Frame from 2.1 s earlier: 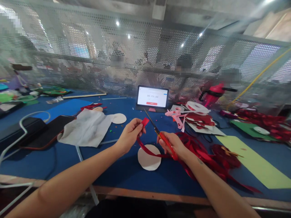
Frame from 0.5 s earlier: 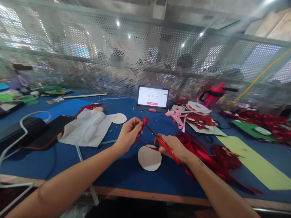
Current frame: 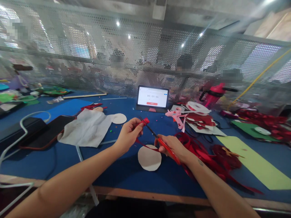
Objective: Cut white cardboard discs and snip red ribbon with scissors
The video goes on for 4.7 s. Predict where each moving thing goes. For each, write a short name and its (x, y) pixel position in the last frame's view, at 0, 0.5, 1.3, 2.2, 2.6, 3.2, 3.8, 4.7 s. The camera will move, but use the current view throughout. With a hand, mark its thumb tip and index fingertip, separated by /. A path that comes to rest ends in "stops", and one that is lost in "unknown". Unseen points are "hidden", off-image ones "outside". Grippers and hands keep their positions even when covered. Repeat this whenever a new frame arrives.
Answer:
red-handled scissors: (160, 141) (160, 141) (159, 137) (163, 133) (162, 135) (160, 141) (160, 141) (160, 137)
long red ribbon: (145, 145) (145, 145) (145, 157) (144, 160) (144, 149) (145, 145) (145, 147) (145, 160)
left hand: (146, 123)/(143, 127) (145, 123)/(142, 127) (155, 138)/(153, 142) (155, 142)/(153, 146) (150, 129)/(148, 133) (144, 123)/(142, 127) (145, 123)/(142, 128) (158, 143)/(155, 145)

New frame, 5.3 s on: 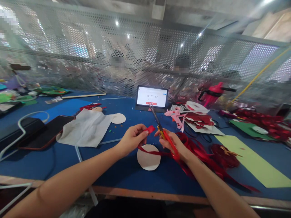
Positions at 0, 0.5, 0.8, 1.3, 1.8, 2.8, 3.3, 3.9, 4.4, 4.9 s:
red-handled scissors: (163, 133) (158, 139) (158, 140) (158, 139) (160, 136) (157, 140) (158, 141) (159, 133) (158, 136) (157, 139)
long red ribbon: (145, 151) (144, 145) (145, 146) (145, 146) (144, 146) (144, 143) (146, 145) (145, 145) stops
left hand: (150, 131)/(147, 135) (142, 123)/(139, 127) (142, 123)/(140, 127) (142, 123)/(140, 127) (141, 123)/(143, 121) (141, 119)/(138, 123) (141, 120)/(138, 123) (140, 120)/(139, 122) (142, 122)/(140, 123) (141, 119)/(139, 122)
right hand: (157, 140)/(157, 139) (152, 147)/(154, 143) (153, 144)/(155, 146) (154, 142)/(157, 147) (155, 140)/(155, 143) (153, 146)/(155, 145) (155, 144)/(157, 147) (156, 136)/(157, 144) (155, 141)/(157, 144) (155, 146)/(157, 144)

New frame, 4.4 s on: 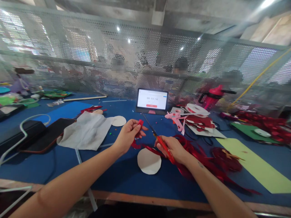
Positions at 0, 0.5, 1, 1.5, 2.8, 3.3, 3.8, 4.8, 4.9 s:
red-handled scissors: (158, 139) (158, 142) (158, 143) (159, 142) (158, 141) (159, 143) (159, 140) (164, 131) (164, 132)
long red ribbon: (147, 147) (146, 146) (146, 148) (146, 148) (146, 144) (146, 146) (146, 147) (148, 155) (148, 153)
left hand: (142, 125)/(141, 126) (142, 122)/(139, 125) (144, 124)/(140, 128) (144, 124)/(140, 128) (142, 123)/(139, 125) (143, 126)/(140, 128) (145, 126)/(141, 128) (157, 141)/(152, 147) (154, 137)/(150, 143)
right hand: (155, 144)/(157, 147) (156, 149)/(157, 147) (154, 146)/(158, 150) (157, 146)/(159, 148) (154, 150)/(158, 147) (156, 147)/(159, 151) (155, 144)/(159, 148) (159, 138)/(160, 142) (160, 137)/(160, 141)

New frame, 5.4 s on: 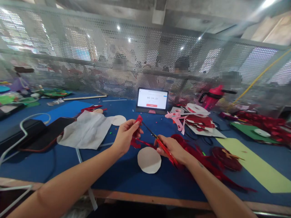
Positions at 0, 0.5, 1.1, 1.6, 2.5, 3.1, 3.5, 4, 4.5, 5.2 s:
red-handled scissors: (159, 142) (159, 142) (160, 142) (160, 140) (164, 135) (161, 137) (159, 139) (159, 143) (159, 142) (160, 140)
long red ribbon: (146, 144) (147, 147) (147, 146) (147, 147) (148, 157) (146, 145) (147, 148) stops
left hand: (141, 122)/(139, 127) (145, 124)/(143, 129) (145, 125)/(142, 130) (147, 126)/(144, 131) (157, 143)/(152, 148) (141, 122)/(139, 127) (138, 120)/(137, 125) (142, 123)/(141, 127) (142, 123)/(141, 127) (140, 122)/(139, 122)
right hand: (154, 149)/(157, 146) (154, 148)/(158, 148) (154, 146)/(162, 149) (155, 143)/(160, 148) (156, 142)/(160, 143) unknown

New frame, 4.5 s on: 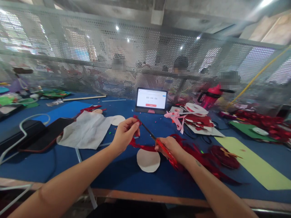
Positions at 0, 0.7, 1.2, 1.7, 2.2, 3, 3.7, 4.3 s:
left hand: (141, 122)/(140, 127) (139, 121)/(138, 121) (140, 121)/(138, 124) (141, 123)/(139, 125) (141, 122)/(139, 125) (140, 121)/(137, 122) (141, 122)/(138, 124) (142, 123)/(138, 125)

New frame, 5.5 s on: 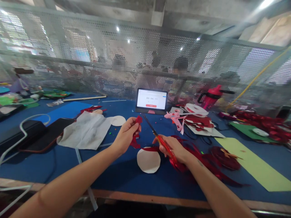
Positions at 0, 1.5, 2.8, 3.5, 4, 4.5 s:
left hand: (140, 123)/(140, 124) (147, 128)/(143, 131) (143, 124)/(140, 129) (138, 121)/(137, 124) (141, 123)/(140, 126) (141, 122)/(140, 126)
right hand: (156, 145)/(155, 145) (155, 141)/(156, 146) (156, 145)/(154, 143) (155, 150)/(150, 145) (155, 149)/(151, 148) (154, 146)/(155, 151)

